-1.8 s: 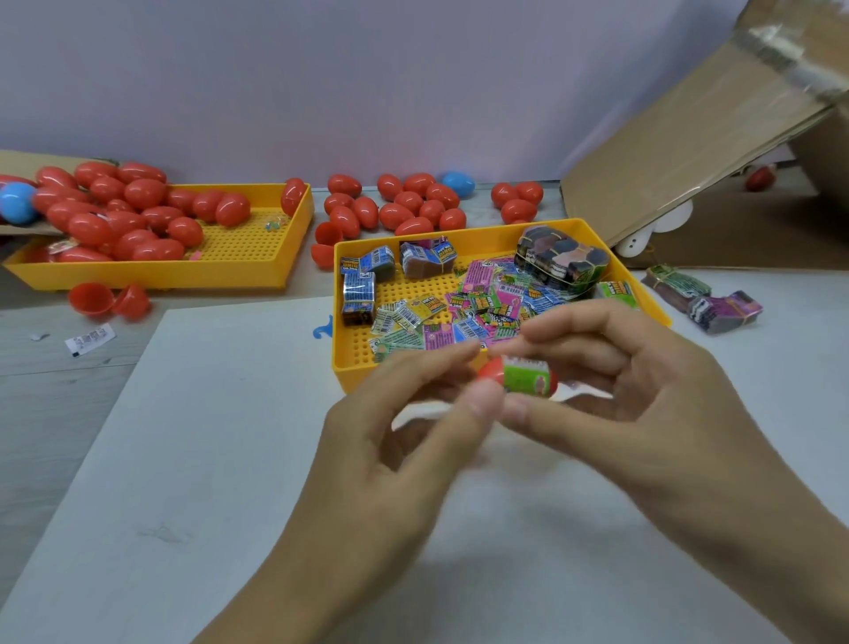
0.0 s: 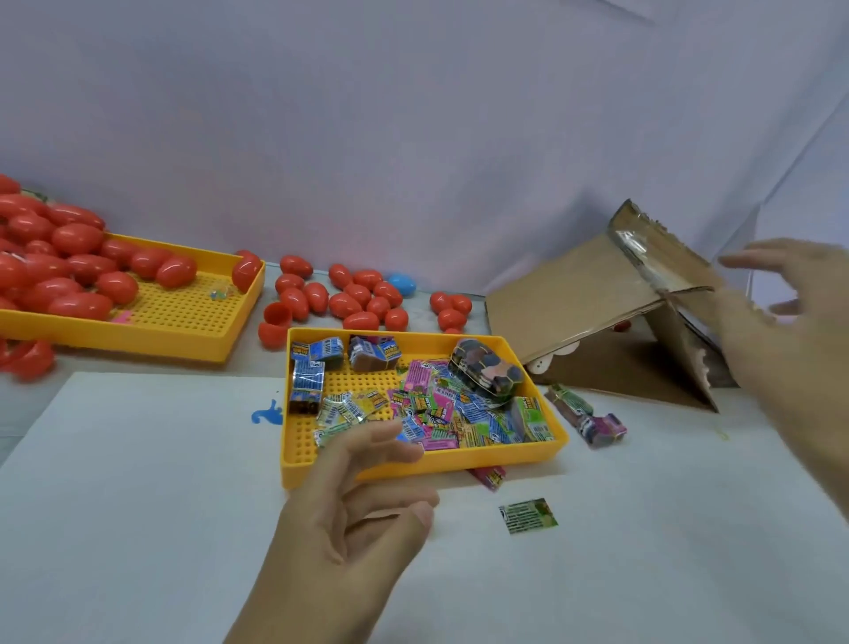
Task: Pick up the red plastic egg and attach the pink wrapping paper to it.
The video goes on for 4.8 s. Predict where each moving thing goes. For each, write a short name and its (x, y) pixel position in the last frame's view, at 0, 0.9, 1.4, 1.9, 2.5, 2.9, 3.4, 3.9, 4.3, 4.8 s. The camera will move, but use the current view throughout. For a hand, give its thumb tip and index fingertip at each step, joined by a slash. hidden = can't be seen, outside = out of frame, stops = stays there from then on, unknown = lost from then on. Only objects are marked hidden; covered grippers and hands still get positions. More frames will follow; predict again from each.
red plastic egg: (175, 271) (177, 270) (253, 240) (416, 509) (393, 486) (407, 484) (390, 483) (391, 473) (383, 473) (391, 469)
left hand: (427, 529)/(411, 434) (171, 286)/(190, 258) (251, 254)/(253, 232) (419, 542)/(417, 451) (389, 473)/(388, 470) (400, 517)/(406, 467) (375, 464)/(385, 475) (381, 510)/(389, 462) (358, 459)/(379, 466) (378, 490)/(361, 442)
right hand: (698, 298)/(690, 264) (387, 484)/(381, 490) (405, 491)/(383, 492) (435, 454)/(407, 501) (398, 510)/(394, 460) (429, 450)/(413, 492) (393, 524)/(399, 465) (418, 465)/(402, 487) (404, 503)/(396, 450) (426, 474)/(408, 483)

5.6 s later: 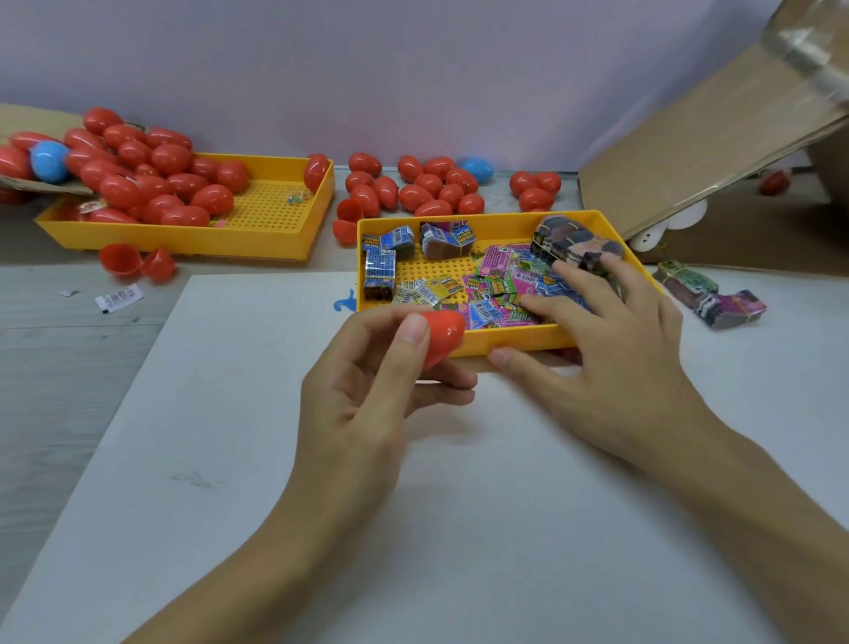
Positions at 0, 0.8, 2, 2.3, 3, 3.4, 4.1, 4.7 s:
red plastic egg: (435, 335) (448, 367) (420, 366) (423, 366) (435, 367) (437, 376) (444, 370) (455, 371)
pink wrapper sleeve: (523, 284) (508, 335) (474, 363) (472, 366) (494, 355) (499, 350) (493, 378) (488, 378)
left hand: (416, 330)/(443, 320) (442, 364)/(484, 359) (463, 358)/(469, 347) (457, 356)/(478, 340) (492, 380)/(483, 341) (497, 391)/(481, 374) (477, 387)/(486, 395) (465, 351)/(486, 380)
right hand: (494, 353)/(513, 308) (511, 347)/(507, 315) (507, 345)/(478, 350) (501, 355)/(476, 345) (492, 350)/(497, 334) (494, 350)/(506, 344) (495, 375)/(504, 383) (494, 370)/(485, 361)

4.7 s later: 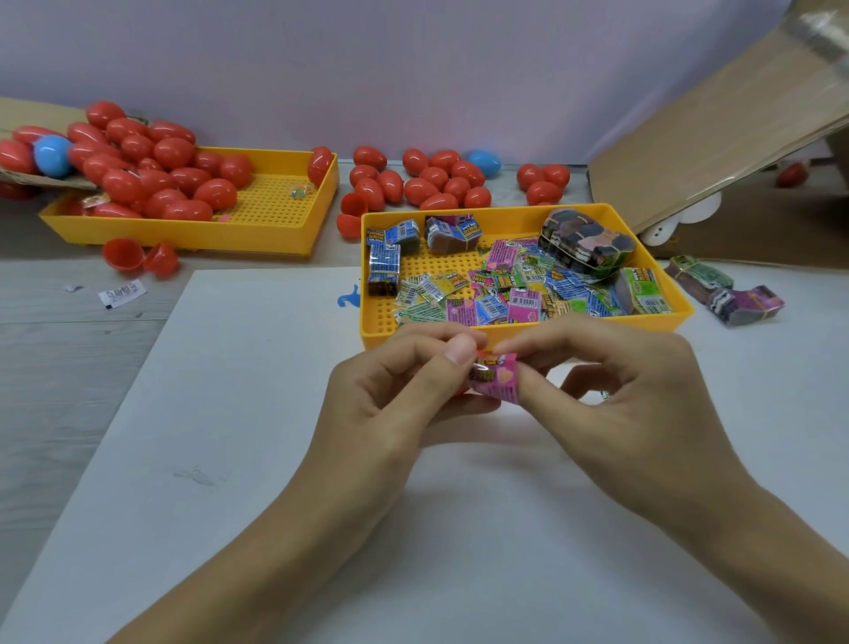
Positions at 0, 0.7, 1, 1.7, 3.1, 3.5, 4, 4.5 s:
red plastic egg: (460, 368) (460, 362) (454, 357) (458, 361) (470, 362) (484, 374) (471, 353) (496, 373)
pink wrapper sleeve: (495, 376) (507, 359) (504, 367) (504, 380) (518, 373) (531, 378) (517, 369) (541, 390)
left hand: (471, 347)/(493, 377) (467, 379)/(471, 337) (477, 378)/(481, 330) (468, 372)/(487, 331) (493, 384)/(479, 324) (511, 393)/(496, 340) (492, 372)/(470, 319) (515, 390)/(488, 321)
right hand: (501, 367)/(492, 358) (512, 350)/(501, 342) (507, 357)/(507, 364) (509, 358)/(492, 349) (515, 370)/(502, 356) (520, 368)/(496, 352) (544, 311)/(474, 374) (520, 337)/(462, 355)

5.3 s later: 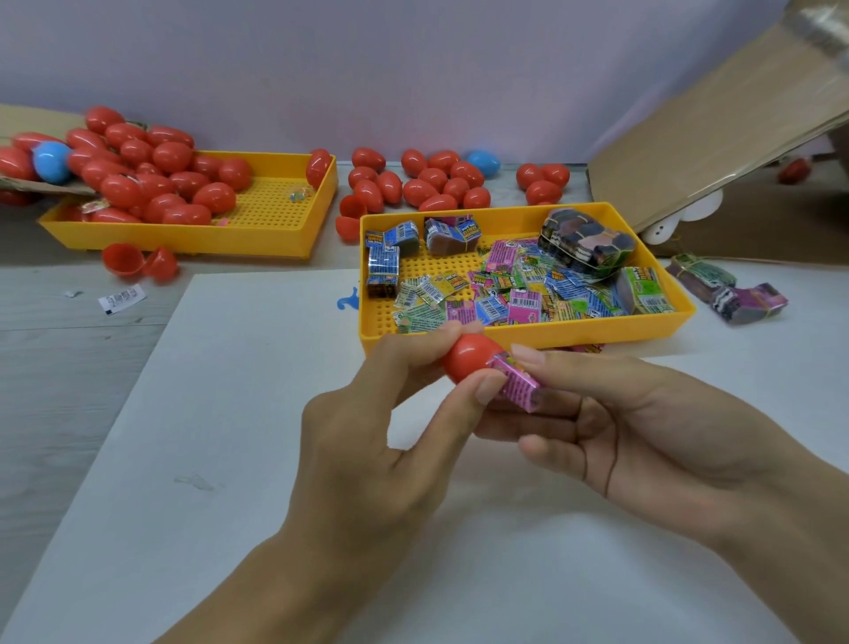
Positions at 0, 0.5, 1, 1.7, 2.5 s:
red plastic egg: (475, 361) (449, 344) (461, 360) (478, 373) (457, 353)
pink wrapper sleeve: (516, 382) (491, 355) (501, 376) (519, 392) (515, 366)
left hand: (487, 376)/(468, 332) (460, 352)/(440, 322) (475, 360)/(458, 357) (500, 377)/(473, 337) (479, 365)/(456, 329)
right hand: (534, 362)/(477, 363) (503, 363)/(505, 363) (506, 394)/(477, 404) (516, 359)/(482, 386) (530, 346)/(506, 319)

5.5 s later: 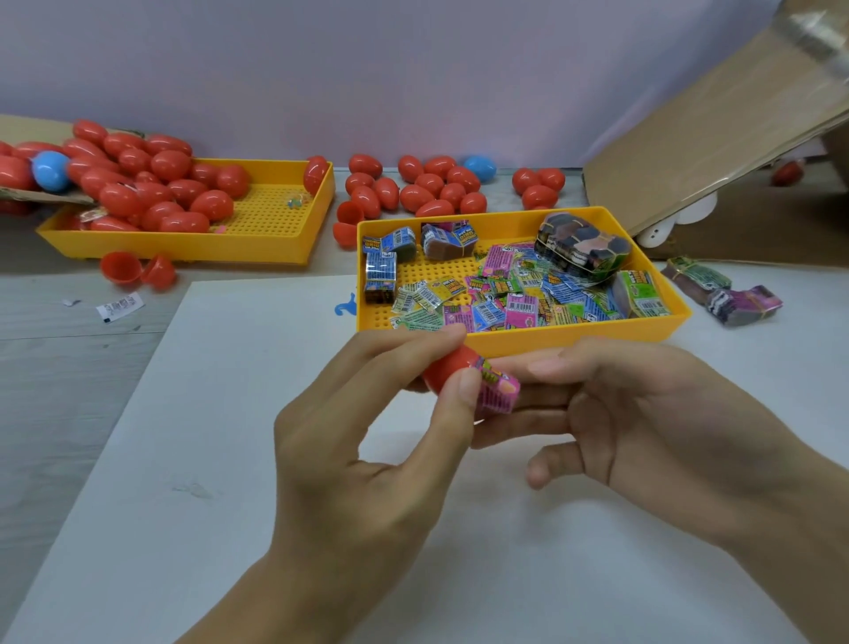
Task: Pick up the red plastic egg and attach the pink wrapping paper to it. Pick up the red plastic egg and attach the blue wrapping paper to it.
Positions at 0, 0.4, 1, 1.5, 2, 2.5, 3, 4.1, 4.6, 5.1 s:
red plastic egg: hidden (488, 376) (485, 371) (493, 378) (495, 379) (503, 385) (502, 384) (465, 355) hidden hidden
pink wrapper sleeve: (495, 388) (525, 389) (513, 392) (503, 402) (510, 398) (509, 394) (507, 386) (474, 355) hidden hidden
right hand: (534, 370)/(460, 389) (500, 369)/(470, 390) (493, 362)/(460, 370) (502, 380)/(469, 368) (517, 365)/(474, 358) (519, 365)/(470, 354) (527, 350)/(480, 344) (498, 379)/(478, 328) unknown

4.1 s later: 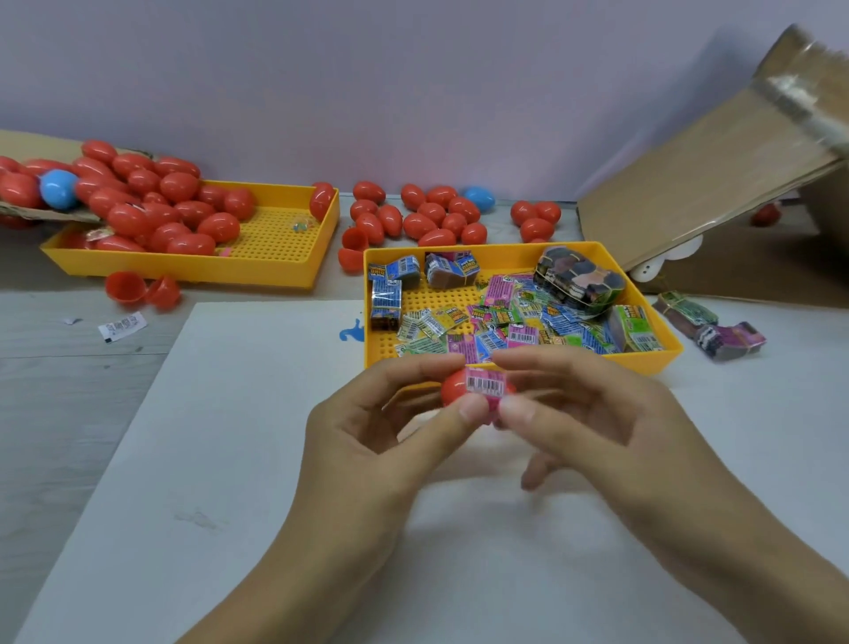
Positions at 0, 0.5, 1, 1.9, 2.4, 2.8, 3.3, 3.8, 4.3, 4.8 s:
red plastic egg: (218, 228) (218, 228) (218, 228) (375, 312) (496, 376) (492, 367) (467, 376) (468, 360) (459, 383) (487, 371)

